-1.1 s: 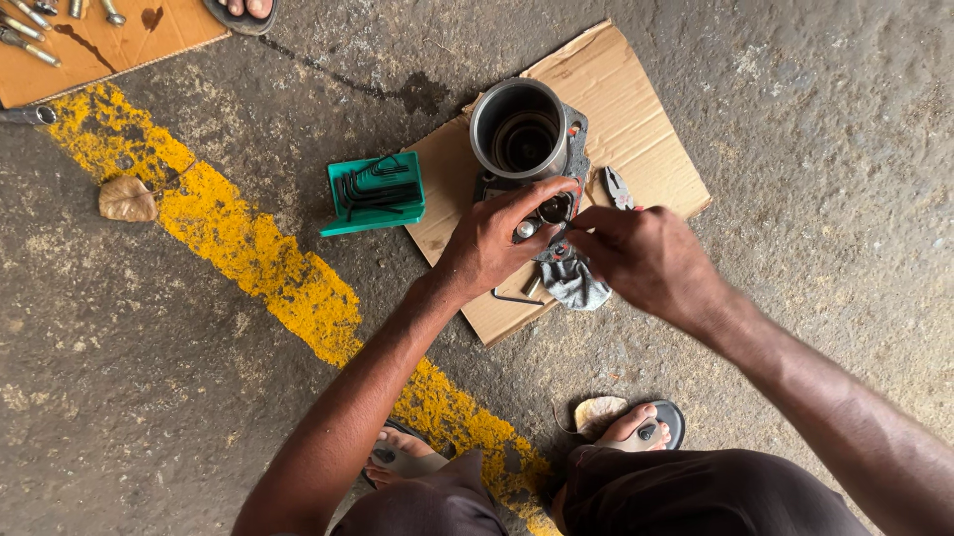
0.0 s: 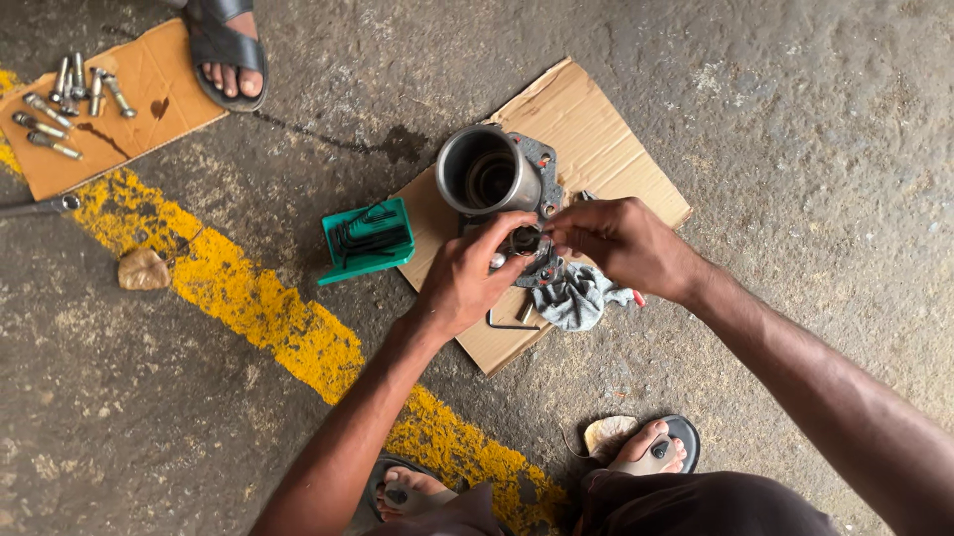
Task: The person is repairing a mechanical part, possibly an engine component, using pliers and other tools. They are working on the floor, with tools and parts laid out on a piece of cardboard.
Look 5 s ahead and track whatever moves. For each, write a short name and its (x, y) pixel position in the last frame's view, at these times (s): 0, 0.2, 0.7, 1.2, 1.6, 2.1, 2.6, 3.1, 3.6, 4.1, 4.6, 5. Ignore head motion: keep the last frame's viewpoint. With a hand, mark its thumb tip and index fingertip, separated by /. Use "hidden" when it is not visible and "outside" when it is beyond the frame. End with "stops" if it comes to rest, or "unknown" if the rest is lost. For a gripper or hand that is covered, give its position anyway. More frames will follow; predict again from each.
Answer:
metal cylinder and valve assembly: (507, 201) (515, 194) (550, 185) (529, 178) (510, 174) (454, 167) (423, 169) (421, 175) (418, 179) stops
small L-shaped hex key: (541, 232) (613, 135) hidden hidden hidden hidden hidden hidden hidden hidden hidden hidden
left hand: (529, 259)/(529, 214) (531, 258)/(534, 215) (533, 251)/(523, 209) (512, 230)/(493, 195) (472, 213)/(452, 180) (355, 207)/(347, 178) (322, 210)/(311, 193) (336, 202)/(324, 209) (340, 205)/(328, 213) (335, 209)/(323, 209) (318, 216)/(315, 213) (301, 222)/(318, 218)
right hand: (562, 241)/(548, 231) (654, 161)/(630, 170) (584, 264)/(600, 220) (529, 268)/(536, 197) (503, 259)/(512, 187) (444, 238)/(456, 167) (426, 238)/(437, 178) (422, 248)/(434, 186) (422, 255)/(433, 193) stops

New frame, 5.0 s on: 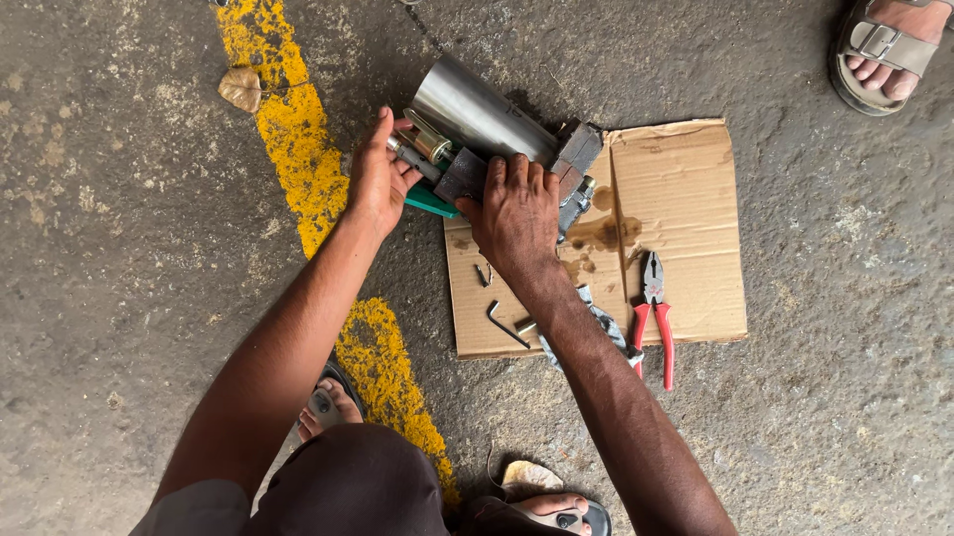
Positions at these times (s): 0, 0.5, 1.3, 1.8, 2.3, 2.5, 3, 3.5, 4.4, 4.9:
metal cylinder and valve assembly: (499, 143) (497, 143) (529, 172) (532, 157) (530, 149) (536, 149) (534, 152) (540, 152) (535, 165) (535, 165)
crumpled grey rag: (601, 328) (601, 328) (601, 328) (601, 328) (601, 328) (601, 328) (601, 328) (600, 325) (573, 294) (495, 258)
left hand: (388, 114)/(409, 123) (420, 133)/(417, 136) (502, 216)/(508, 183) (502, 210)/(515, 192) (505, 211)/(516, 192) (509, 218)/(519, 185) (520, 219)/(529, 181) (522, 224)/(529, 180) (455, 271)/(474, 217) (427, 219)/(437, 229)
right hand: (459, 203)/(503, 163) (459, 205)/(502, 165) (511, 247)/(550, 201) (511, 238)/(555, 196) (514, 228)/(538, 187) (519, 226)/(542, 188) (531, 222)/(544, 181) (564, 309)/(593, 288) (542, 303)/(538, 279) (566, 354)/(554, 309)

